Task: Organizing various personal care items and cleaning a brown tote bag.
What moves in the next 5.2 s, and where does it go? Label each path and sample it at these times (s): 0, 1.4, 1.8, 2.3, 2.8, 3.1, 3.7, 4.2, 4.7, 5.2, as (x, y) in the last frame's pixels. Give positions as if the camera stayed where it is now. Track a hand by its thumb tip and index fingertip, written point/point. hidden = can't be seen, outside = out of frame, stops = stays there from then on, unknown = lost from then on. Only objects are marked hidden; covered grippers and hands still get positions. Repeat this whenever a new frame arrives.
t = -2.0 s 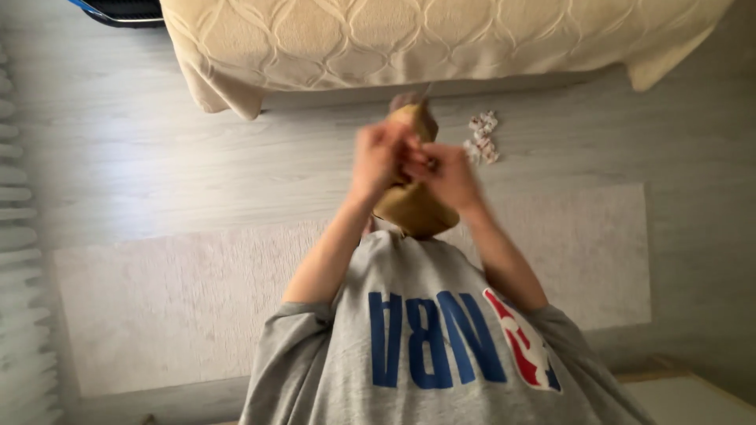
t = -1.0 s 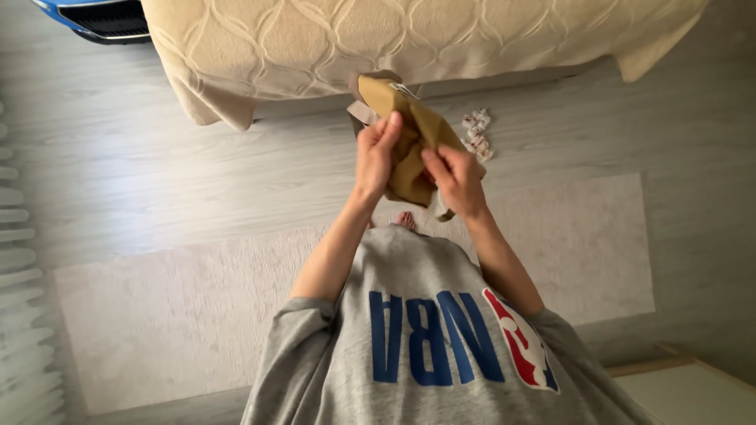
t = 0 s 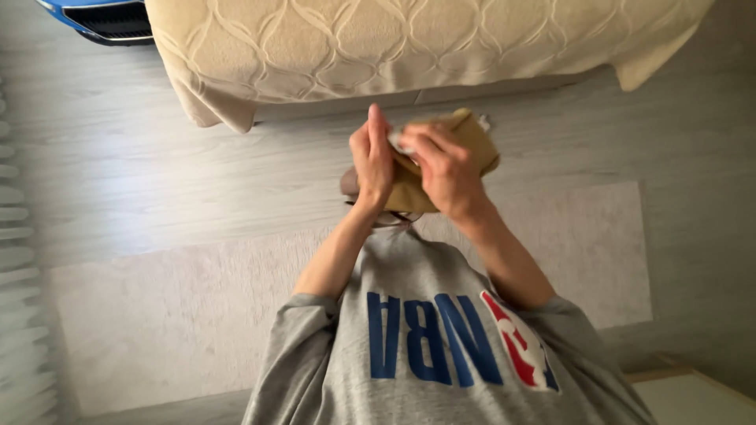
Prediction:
brown tote bag with mustard lining: (423, 165) (404, 174) (411, 151) (425, 141) (402, 144) (381, 135) (391, 138) (420, 118) (425, 131) (412, 138)
white cleaning wipe: (399, 143) (431, 132) (450, 118) (407, 143) (405, 134) (404, 135) (401, 136) (399, 137) (403, 142) (428, 123)
left hand: (379, 115)/(391, 144) (329, 93)/(333, 130) (356, 123)/(353, 113) (382, 118)/(401, 120) (368, 102)/(399, 104) (334, 92)/(372, 87) (358, 89)/(394, 93) (372, 91)/(406, 104) (382, 99)/(408, 106) (374, 90)/(407, 92)
right hand: (410, 142)/(403, 134) (423, 137)/(422, 123) (448, 104)/(442, 116) (419, 131)/(415, 96) (435, 121)/(444, 87) (443, 181)/(433, 172) (436, 168)/(426, 152) (416, 149)/(405, 139) (416, 146)/(405, 139) (452, 135)/(428, 126)

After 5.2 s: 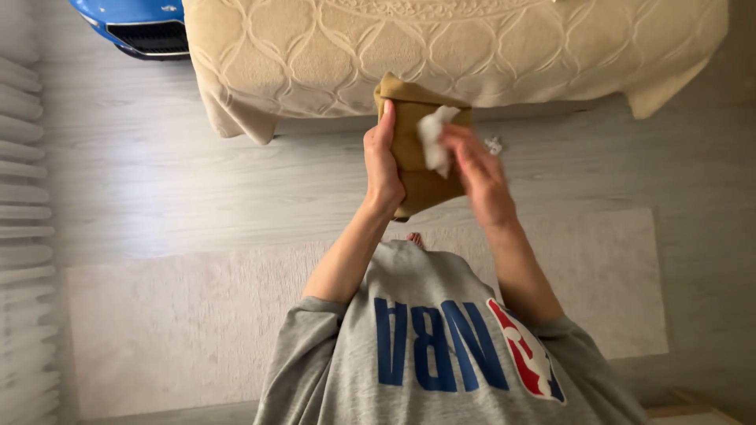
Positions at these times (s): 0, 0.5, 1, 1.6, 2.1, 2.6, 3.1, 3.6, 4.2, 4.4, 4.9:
brown tote bag with mustard lining: (419, 151) (436, 126) (444, 125) (423, 141) (420, 146) (415, 143) (427, 143) (424, 141) (424, 154) (416, 137) (367, 119)
white cleaning wipe: (436, 137) (425, 145) (414, 145) (452, 124) (452, 138) (457, 135) hidden hidden (489, 129) (485, 112) (454, 115)
left hand: (383, 104)/(415, 106) (384, 108)/(416, 117) (389, 122)/(412, 130) (378, 110)/(410, 106) (374, 113)/(409, 105) (361, 104)/(397, 96) (358, 105)/(393, 96) (352, 98)/(334, 95) (397, 127)/(396, 133) (396, 111)/(392, 122) (384, 99)/(374, 108)
right hand: (459, 148)/(436, 139) (433, 160)/(433, 153) (421, 161)/(425, 156) (451, 137)/(460, 136) (468, 151)/(454, 133) (474, 153)/(459, 140) (480, 136)/(475, 126) (482, 132)/(483, 134) (459, 139)/(476, 126) (489, 125)/(493, 112) (467, 130)/(466, 101)

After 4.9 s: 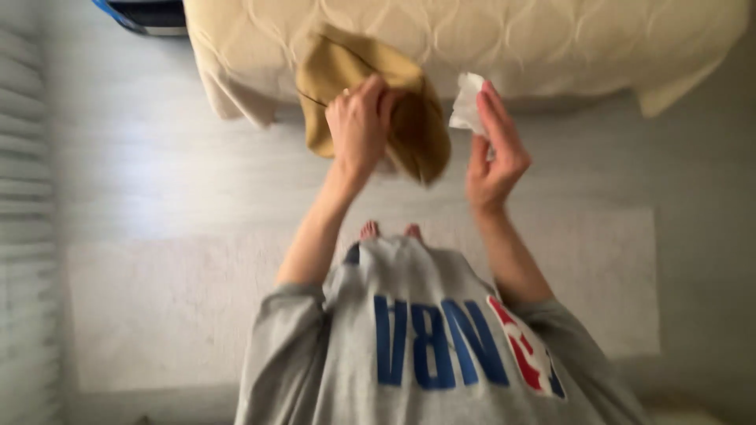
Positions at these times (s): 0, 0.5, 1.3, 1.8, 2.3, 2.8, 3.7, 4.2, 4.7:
brown tote bag with mustard lining: (378, 106) (400, 172) (384, 144) (406, 147) (422, 120) (444, 154) (417, 141) (412, 113) (410, 121)
white cleaning wipe: (469, 106) (408, 91) (453, 147) (471, 169) (497, 133) (535, 82) (442, 85) (473, 131) (461, 237)
left hand: (397, 86)/(386, 96) (394, 100)/(396, 130) (351, 58)/(373, 105) (319, 37)/(351, 84) (374, 44)/(356, 36) (448, 105)/(433, 107) (431, 90)/(425, 90) (415, 71)/(408, 79) (402, 80)/(401, 87)
right hand: (482, 124)/(484, 93) (411, 141)/(398, 113) (425, 206)/(406, 194) (483, 177)/(484, 161) (514, 116)/(494, 111) (523, 66)/(541, 57) (409, 144)/(422, 141) (485, 145)/(485, 138) (452, 214)/(453, 205)

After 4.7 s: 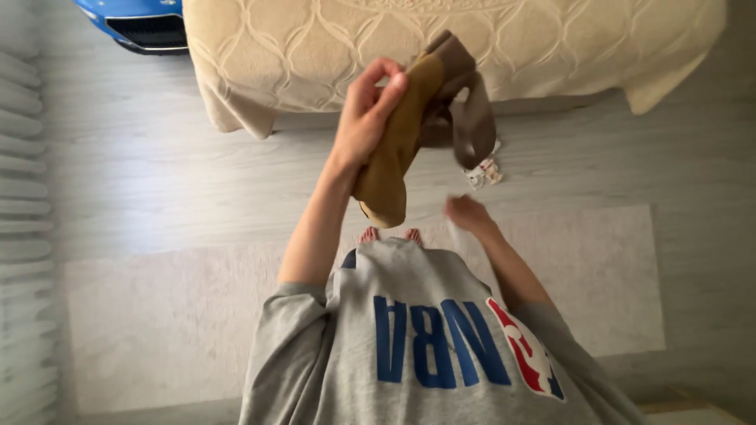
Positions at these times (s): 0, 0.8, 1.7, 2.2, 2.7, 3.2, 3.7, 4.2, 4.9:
brown tote bag with mustard lining: (408, 124) (400, 141) (409, 144) (452, 153) (423, 146) (376, 152) (412, 150) (451, 141) (448, 164)
white cleaning wipe: (462, 240) (466, 175) (488, 191) (428, 150) (463, 98) (472, 162) (457, 146) (526, 126) (517, 136)
left hand: (399, 84)/(399, 91) (408, 72)/(383, 40) (384, 128)/(395, 101) (411, 155)/(412, 139) (404, 143)/(402, 131) (394, 129)/(400, 107) (398, 127)/(405, 102) (431, 206)/(416, 127) (406, 121)/(421, 129)
right hand: (452, 217)/(453, 208) (453, 143)/(456, 150) (529, 159)/(513, 144) (449, 163)/(431, 136) (477, 161)/(451, 142) (482, 154)/(467, 149) (465, 124)/(460, 109) (526, 113)/(508, 107) (502, 124)/(532, 103)

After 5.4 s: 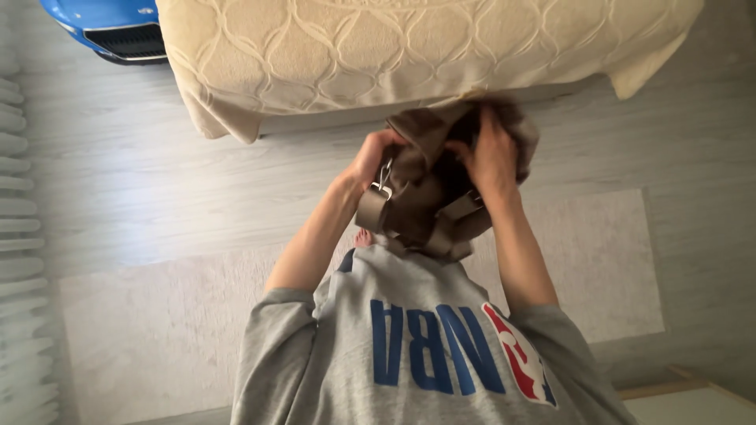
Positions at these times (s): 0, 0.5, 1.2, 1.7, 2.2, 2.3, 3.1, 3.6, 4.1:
brown tote bag with mustard lining: (443, 175) (437, 177) (422, 164) (414, 141) (401, 120) (401, 124) (415, 118) (422, 141) (448, 135)
white cleaning wipe: hidden hidden hidden (433, 188) (436, 192) (443, 193) (484, 144) (463, 164) (548, 155)
left hand: (393, 134)/(414, 143) (386, 142)/(399, 135) (362, 122)/(366, 134) (432, 184)/(376, 122) (346, 152)/(342, 123) (347, 147)/(342, 128) (373, 179)/(378, 152) (417, 177)/(411, 142) (364, 152)/(364, 152)
right hand: (450, 143)/(482, 103) (415, 182)/(416, 169) (421, 192)/(415, 180) (435, 144)/(440, 149) (427, 165)/(427, 178) (433, 173)/(437, 185) (442, 140)/(497, 114) (458, 112)/(483, 129) (563, 111)/(561, 137)

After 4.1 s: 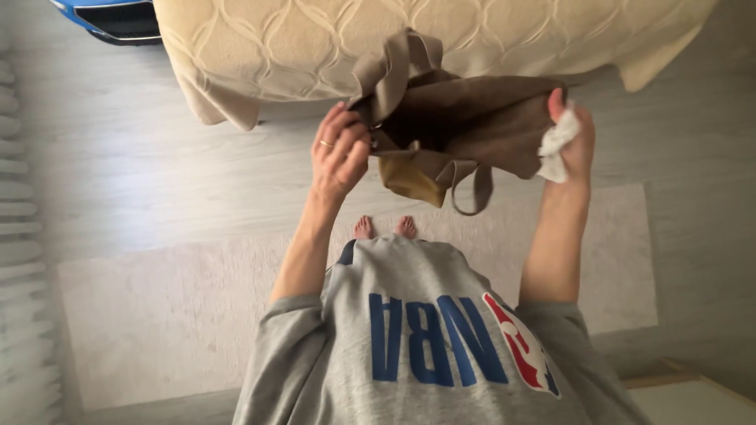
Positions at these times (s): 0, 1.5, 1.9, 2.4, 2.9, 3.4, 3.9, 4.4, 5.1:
brown tote bag with mustard lining: (455, 124) (412, 165) (423, 195) (449, 189) (440, 148) (430, 146) (431, 166) (434, 140) (432, 146)
white cleaning wipe: (558, 146) hidden (465, 168) (482, 147) (474, 204) (448, 187) (501, 195) (529, 167) (519, 147)
left hand: (368, 141)/(367, 141) (379, 116)/(390, 116) (408, 141)/(418, 143) (427, 191)/(435, 179) (391, 146)/(400, 138) (396, 161)/(413, 144) (373, 133)/(375, 133) (379, 133)/(378, 137) (390, 127)/(399, 109)
right hand: (576, 100)/(573, 128) (463, 145)/(499, 119) (459, 121)/(457, 113) (461, 92)/(469, 101) (453, 185)/(463, 165) (431, 155)/(425, 149) (500, 149)/(490, 141) (522, 125)/(530, 111) (502, 111)/(513, 113)

